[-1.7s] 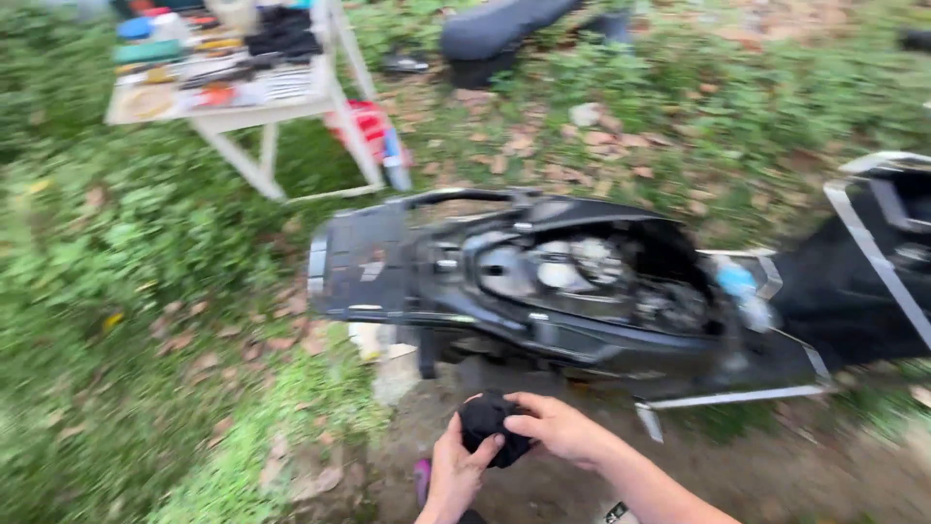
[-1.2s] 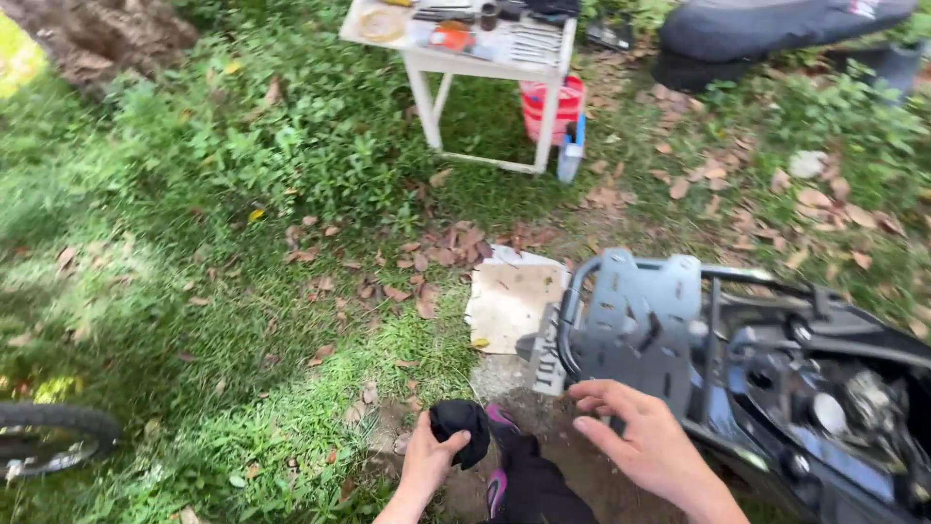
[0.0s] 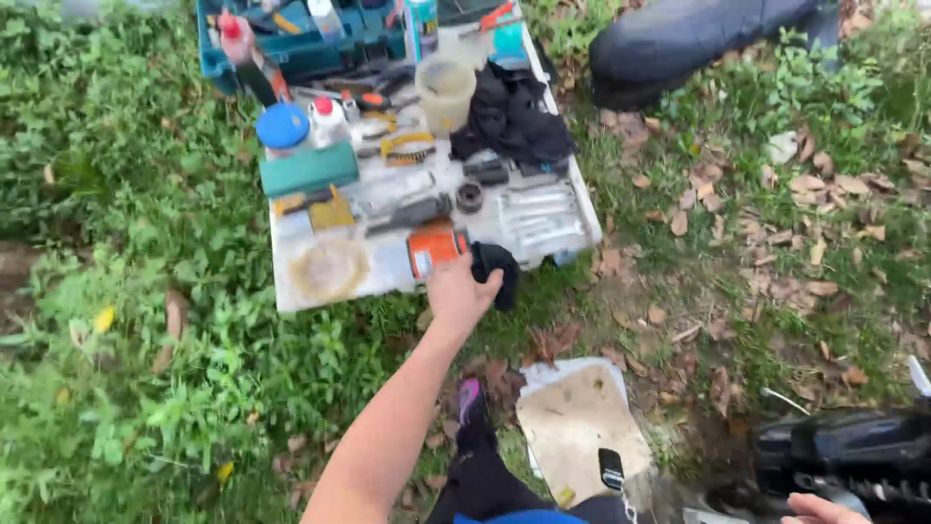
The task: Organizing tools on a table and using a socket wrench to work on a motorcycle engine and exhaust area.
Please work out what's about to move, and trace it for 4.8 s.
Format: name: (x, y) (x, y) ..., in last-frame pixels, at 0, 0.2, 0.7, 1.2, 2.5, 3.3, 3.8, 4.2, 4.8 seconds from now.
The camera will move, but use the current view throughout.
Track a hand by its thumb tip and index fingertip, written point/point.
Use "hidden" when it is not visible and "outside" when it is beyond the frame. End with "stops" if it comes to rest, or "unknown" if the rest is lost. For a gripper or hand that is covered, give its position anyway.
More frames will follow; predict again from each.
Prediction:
small black cloth bundle: (496, 271) (479, 228) stops
large black rag: (509, 116) (509, 116) (509, 116) (509, 116) (510, 67) (709, 17) outside (740, 32) outside
left hand: (497, 264)/(473, 265) (486, 231)/(457, 229) (564, 229)/(540, 197) (671, 129)/(651, 121) (515, 73)/(514, 91) outside/(722, 71) (795, 51)/(757, 97) (757, 51)/(727, 78) outside
right hand: (788, 493)/(793, 472) (750, 435)/(756, 413) (740, 246)/(767, 258) (831, 135)/(815, 150) outside outside outside outside/(729, 8) (690, 54)/(678, 65)

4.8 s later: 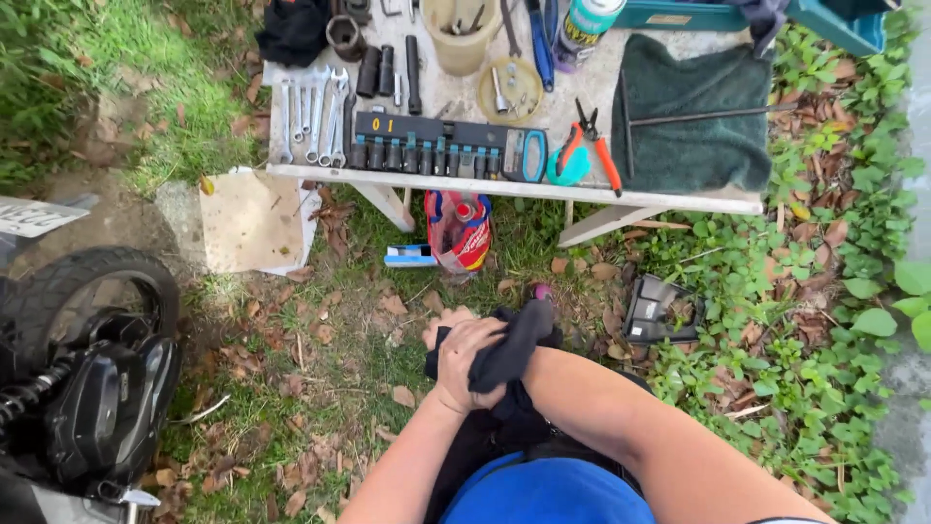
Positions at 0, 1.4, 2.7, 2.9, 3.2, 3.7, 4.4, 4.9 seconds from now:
large black rag: (502, 349) (594, 196) (634, 175) (604, 198) (515, 216) (510, 214) (418, 195) (467, 193)
left hand: (508, 374)/(505, 330) (581, 139)/(558, 142) (637, 131)/(602, 114) (584, 160)/(581, 137) (519, 194)/(535, 177) (396, 181)/(420, 179) (409, 167)/(403, 141) (448, 192)/(438, 145)
right hand: (433, 346)/(433, 337) (635, 160)/(610, 170) (702, 121)/(670, 97) (644, 149)/(630, 141) (549, 194)/(532, 167) (367, 84)/(292, 101) (465, 145)/(466, 134) (457, 173)/(458, 165)

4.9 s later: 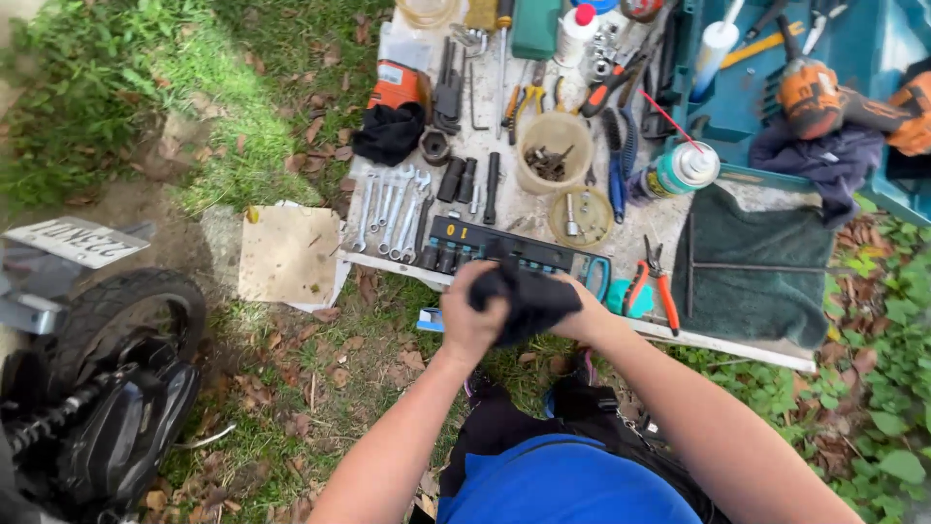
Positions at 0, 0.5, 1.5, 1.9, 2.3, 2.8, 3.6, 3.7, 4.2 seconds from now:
large black rag: (527, 300) (482, 317) (461, 72) stops
left hand: (522, 318)/(521, 276) (430, 279)/(472, 274) (450, 28)/(382, 5) (427, 389)/(412, 359) outside/(412, 513) outside outside outside outside
right hand: (526, 290)/(526, 280) (453, 304)/(467, 301) (684, 383)/(673, 367) (699, 386)/(700, 374) (610, 405)/(602, 381) outside/(470, 488) (380, 501)/(390, 456) (373, 465)/(383, 434) (608, 472)/(606, 471)

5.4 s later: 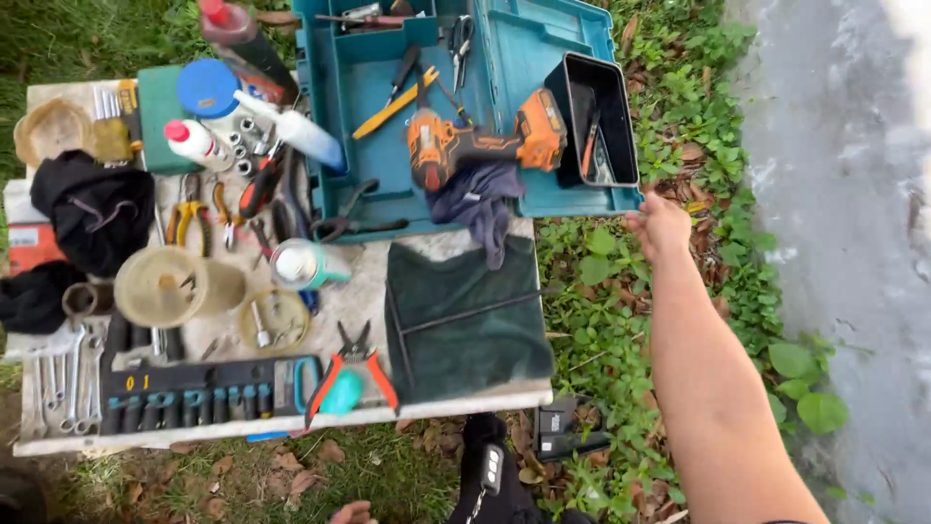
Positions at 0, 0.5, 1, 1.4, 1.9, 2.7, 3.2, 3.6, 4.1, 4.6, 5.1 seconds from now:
black plastic tub: (594, 121) (594, 127) (642, 155) (610, 224) (571, 272) (549, 286) (543, 294) (537, 300) (516, 294) (505, 305) (605, 305)
orange-handled paintbrush: (589, 143) (589, 143) (635, 168) (602, 215) hidden hidden hidden hidden (474, 271) (408, 311) (458, 270)
right hand: (651, 203)/(646, 209) (643, 180)/(642, 180) (667, 241)/(662, 243) (639, 308)/(629, 309) (614, 337)/(605, 339) (598, 360)/(590, 359) (592, 366)/(583, 364) (589, 368)/(582, 365) (580, 353)/(574, 351) (574, 351)/(570, 349) (666, 364)/(669, 364)

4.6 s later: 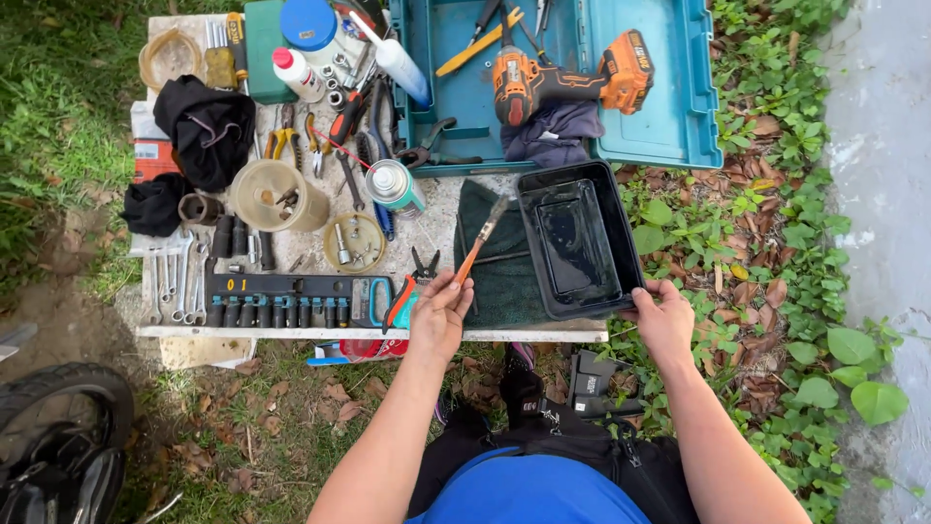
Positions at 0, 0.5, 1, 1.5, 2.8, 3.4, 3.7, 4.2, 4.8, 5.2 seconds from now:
black plastic tub: (579, 239) (677, 250) (696, 273) (689, 301) (514, 263) (514, 263) (514, 263) (514, 263) (504, 261) (527, 273)
orange-handled paintbrush: (479, 243) (528, 212) (614, 153) (675, 81) (669, 107) stops
left hand: (460, 281)/(454, 271) (482, 221)/(476, 213) (571, 180)/(570, 173) (666, 128)/(650, 119) (412, 379)/(397, 403) (432, 345)/(433, 327) (367, 329)/(369, 319) (271, 247)/(263, 240) (374, 305)/(373, 297) (427, 288)/(425, 279)
right hand: (640, 292)/(635, 291) (732, 316)/(734, 316) (746, 347)/(747, 346) (744, 366)/(743, 367) (588, 316)/(598, 322) (574, 244)/(563, 247) (497, 251)/(498, 251) (426, 297)/(427, 294) (511, 293)/(521, 291) (562, 319)/(572, 314)

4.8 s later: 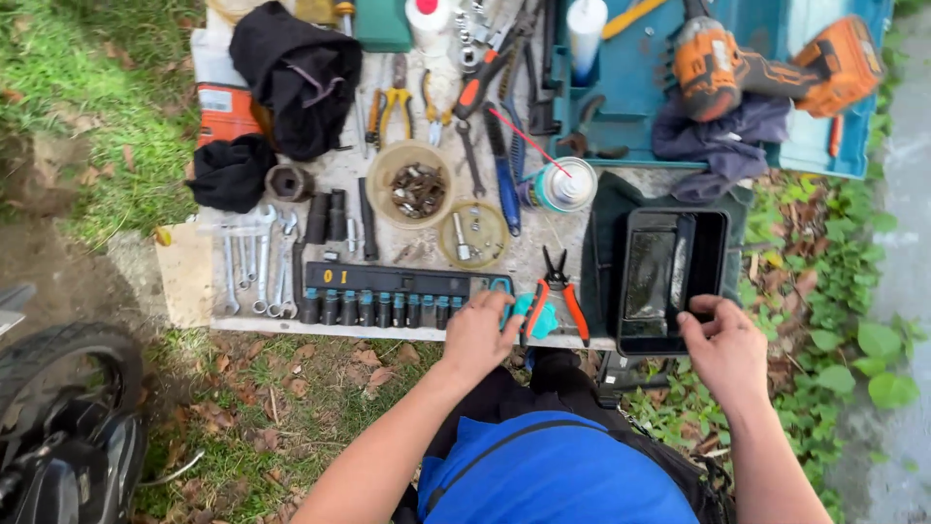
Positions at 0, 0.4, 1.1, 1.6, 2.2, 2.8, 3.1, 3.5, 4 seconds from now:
black plastic tub: (672, 279) (662, 281) (870, 356) (833, 317) (703, 266) (711, 269) stops
black T-handle socket wrench: (742, 246) (742, 246) (707, 259) (707, 255) (624, 259) (738, 21) (655, 4) (651, 60) (651, 60)
left hand: (515, 315)/(506, 303) (578, 301)/(572, 288) (610, 265)/(616, 257) (627, 316)/(621, 311) (593, 333)/(585, 323) (701, 135)/(687, 132) (646, 99)/(631, 85) (671, 201)/(669, 179) (430, 332)/(421, 310)
right hand: (683, 317)/(687, 312) (702, 335)/(705, 327) (909, 420)/(898, 417) (871, 379)/(861, 372) (743, 320)/(742, 313) (811, 334)/(804, 326) (817, 368)/(810, 363) (786, 322)/(779, 315) (571, 321)/(568, 314)

